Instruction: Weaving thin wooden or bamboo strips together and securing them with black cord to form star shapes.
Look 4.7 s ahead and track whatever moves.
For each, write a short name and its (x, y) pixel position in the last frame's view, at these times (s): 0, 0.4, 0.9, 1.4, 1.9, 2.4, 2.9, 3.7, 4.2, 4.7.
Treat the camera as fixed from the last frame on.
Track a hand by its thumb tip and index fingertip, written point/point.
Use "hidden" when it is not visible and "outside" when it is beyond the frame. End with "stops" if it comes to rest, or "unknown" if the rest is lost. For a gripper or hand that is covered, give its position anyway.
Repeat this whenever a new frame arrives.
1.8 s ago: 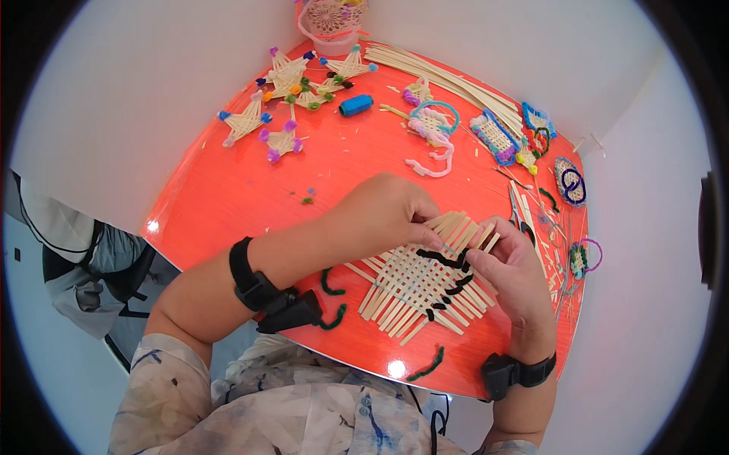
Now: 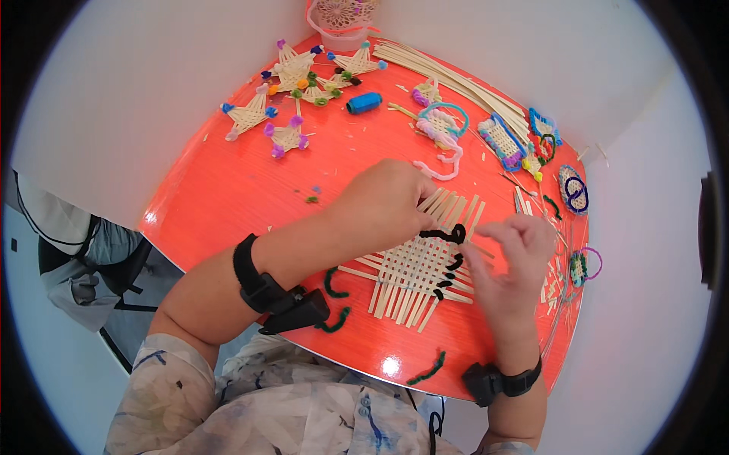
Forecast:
woven bamboo strip lattice: (417, 260) (423, 264) (421, 269) (422, 264) (417, 263) (413, 264) (413, 269) (419, 305) (413, 295) (433, 244)
black pipe cleaner: (457, 241) (462, 233) (466, 237) (461, 267) (455, 259) (454, 258) (446, 261) (465, 290) (461, 279) (469, 220)
left hand: (431, 225)/(419, 215) (434, 228)/(427, 217) (446, 227)/(434, 219) (431, 230)/(419, 217) (429, 233)/(420, 223) (426, 233)/(417, 222) (429, 234)/(415, 220) (440, 281)/(433, 269) (435, 269)/(432, 255) (439, 214)/(438, 203)
right hand: (472, 252)/(486, 234) (473, 245)/(478, 233) (477, 248)/(483, 240) (483, 258)/(478, 252) (463, 252)/(467, 248) (471, 247)/(490, 223) (459, 264)/(455, 252) (498, 244)/(508, 238) (480, 249)/(488, 243) (506, 221)/(516, 197)

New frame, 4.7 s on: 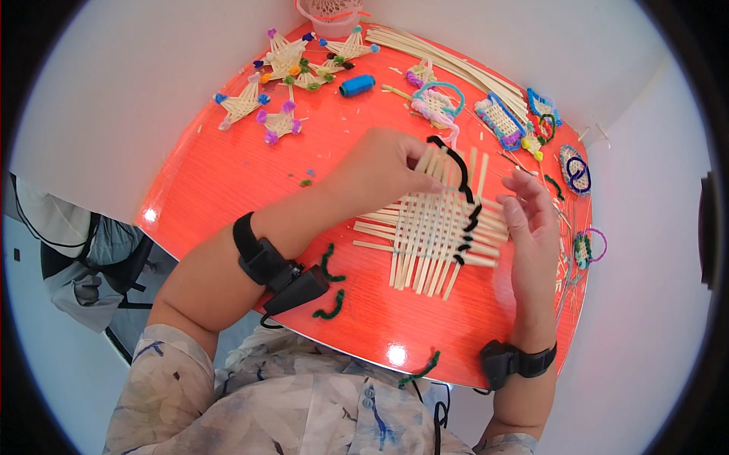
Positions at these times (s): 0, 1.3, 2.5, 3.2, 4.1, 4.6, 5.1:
woven bamboo strip lattice: (433, 225) (441, 188) (442, 195) (442, 199) (432, 216) (428, 241) (430, 255)
black pipe cleaner: (469, 200) (478, 161) (477, 167) (477, 174) (470, 195) (469, 220) (486, 225)
left hand: (438, 194)/(437, 183) (435, 154)/(438, 142) (433, 157)/(438, 152) (432, 164)/(437, 153) (433, 179)/(439, 171) (442, 211)/(441, 202) (451, 225)/(440, 210)
right hand: (507, 200)/(516, 176) outside outside outside outside (540, 340)/(542, 330) (471, 232)/(483, 213)

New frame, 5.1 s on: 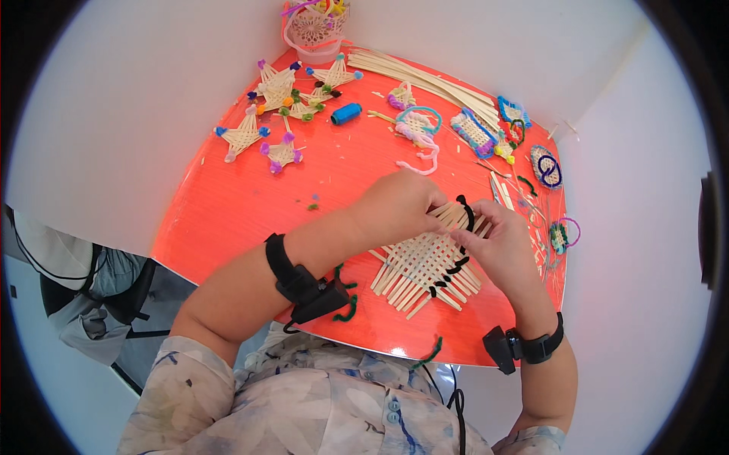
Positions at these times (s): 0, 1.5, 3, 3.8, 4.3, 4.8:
woven bamboo strip lattice: (424, 258) (422, 272) (418, 272) (414, 266) (411, 265) (411, 273)
black pipe cleaner: (468, 227) (459, 258) (457, 263) (453, 258) (451, 258) (451, 269)
left hand: (439, 231)/(428, 219) (440, 251)/(436, 238) (434, 252)/(435, 239) (430, 245)/(416, 229) (428, 244)/(422, 232) (426, 254)/(427, 241)
right hand: (457, 235)/(465, 218) (463, 212)/(466, 213) (478, 206)/(475, 207) (485, 210)/(477, 210) (474, 212)/(468, 206) (454, 243)/(449, 246)

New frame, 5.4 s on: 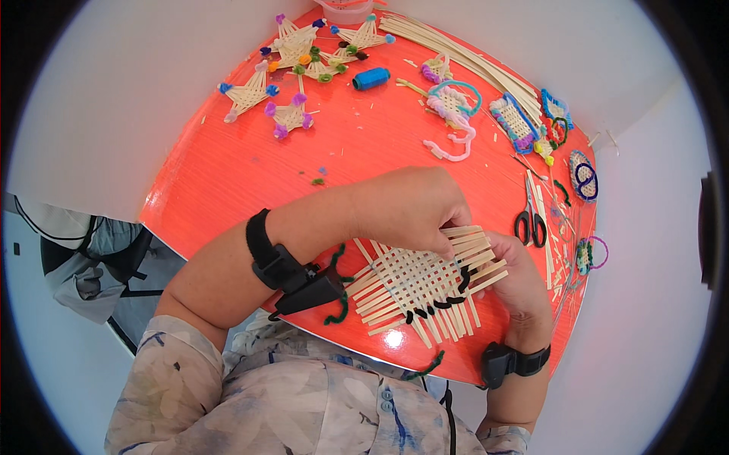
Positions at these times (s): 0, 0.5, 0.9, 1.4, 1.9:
right hand: (467, 261)/(457, 252) (464, 261)/(452, 250) (466, 259)/(456, 252) (464, 255)/(452, 247) (480, 230)/(474, 226)

